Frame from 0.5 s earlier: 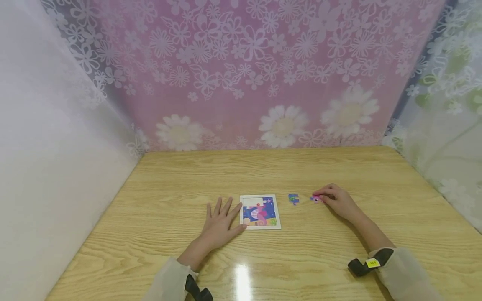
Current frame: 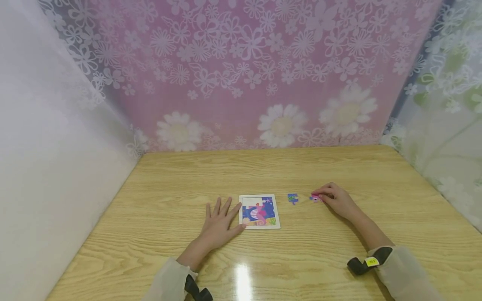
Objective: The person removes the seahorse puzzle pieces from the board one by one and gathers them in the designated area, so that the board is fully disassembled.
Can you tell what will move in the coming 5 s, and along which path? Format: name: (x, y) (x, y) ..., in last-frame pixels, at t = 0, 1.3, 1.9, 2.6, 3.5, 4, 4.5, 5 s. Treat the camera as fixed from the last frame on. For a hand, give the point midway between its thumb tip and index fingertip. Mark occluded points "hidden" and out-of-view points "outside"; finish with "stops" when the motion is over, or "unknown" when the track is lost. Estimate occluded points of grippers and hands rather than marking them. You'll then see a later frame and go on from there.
right hand: (321, 194) (318, 193) (319, 187) (284, 189) (267, 200) (267, 202) (267, 202) (267, 196)

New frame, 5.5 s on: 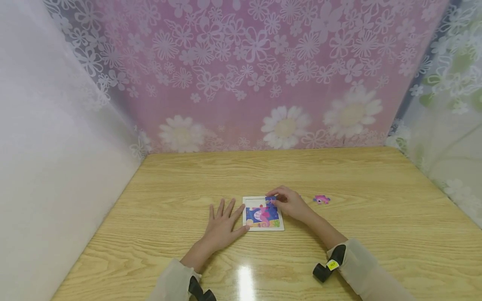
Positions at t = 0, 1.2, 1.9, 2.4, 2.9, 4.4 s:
dark blue corner puzzle piece: (271, 201) (293, 195) (323, 191) (333, 193) (341, 194) (345, 200)
right hand: (274, 198) (295, 191) (325, 187) (336, 188) (343, 188) (349, 194)

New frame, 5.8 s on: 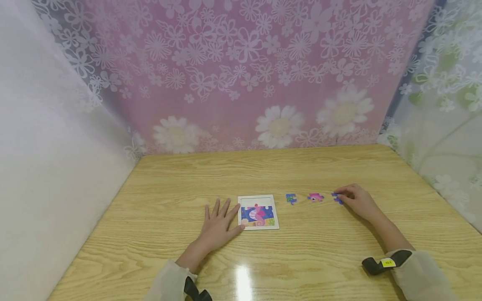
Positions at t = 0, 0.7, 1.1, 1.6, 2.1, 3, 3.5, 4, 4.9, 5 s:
right hand: (342, 194) (342, 192) (334, 187) (301, 190) (272, 195) (253, 205) stops

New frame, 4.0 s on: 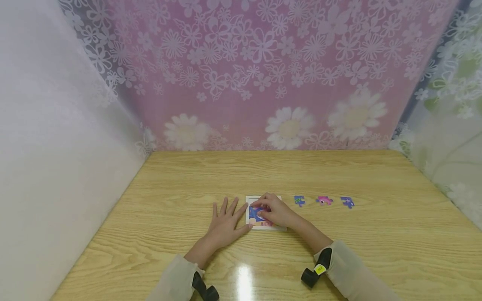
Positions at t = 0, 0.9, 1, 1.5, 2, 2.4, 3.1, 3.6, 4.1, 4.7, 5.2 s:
blue puzzle piece with white patch: (255, 212) (255, 212) (255, 212) (255, 211) (255, 211) (255, 211) (255, 211) (255, 211) (255, 210) (258, 206) (278, 201)
right hand: (260, 209) (260, 209) (260, 208) (260, 207) (261, 206) (260, 206) (260, 206) (259, 206) (260, 204) (264, 201) (283, 196)

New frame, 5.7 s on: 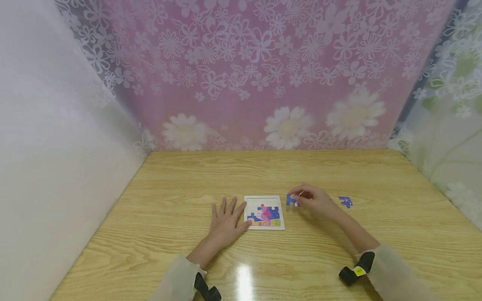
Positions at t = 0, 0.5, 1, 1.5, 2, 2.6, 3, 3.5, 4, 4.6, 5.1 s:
blue puzzle piece with white patch: (292, 200) (300, 205) (302, 213) stops
right hand: (297, 195) (305, 200) (305, 207) (304, 209) (305, 211) (305, 211) (306, 211) (306, 210) (305, 211) (305, 206) (293, 201)

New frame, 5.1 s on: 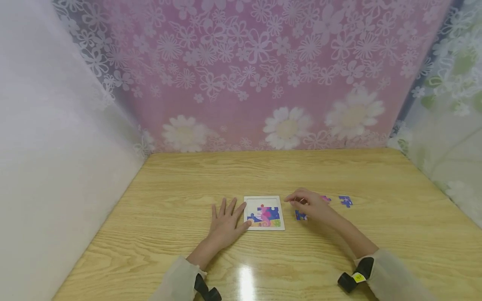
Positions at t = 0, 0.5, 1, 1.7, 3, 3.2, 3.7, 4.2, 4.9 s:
right hand: (292, 201) (274, 201) (265, 204) (266, 206) stops

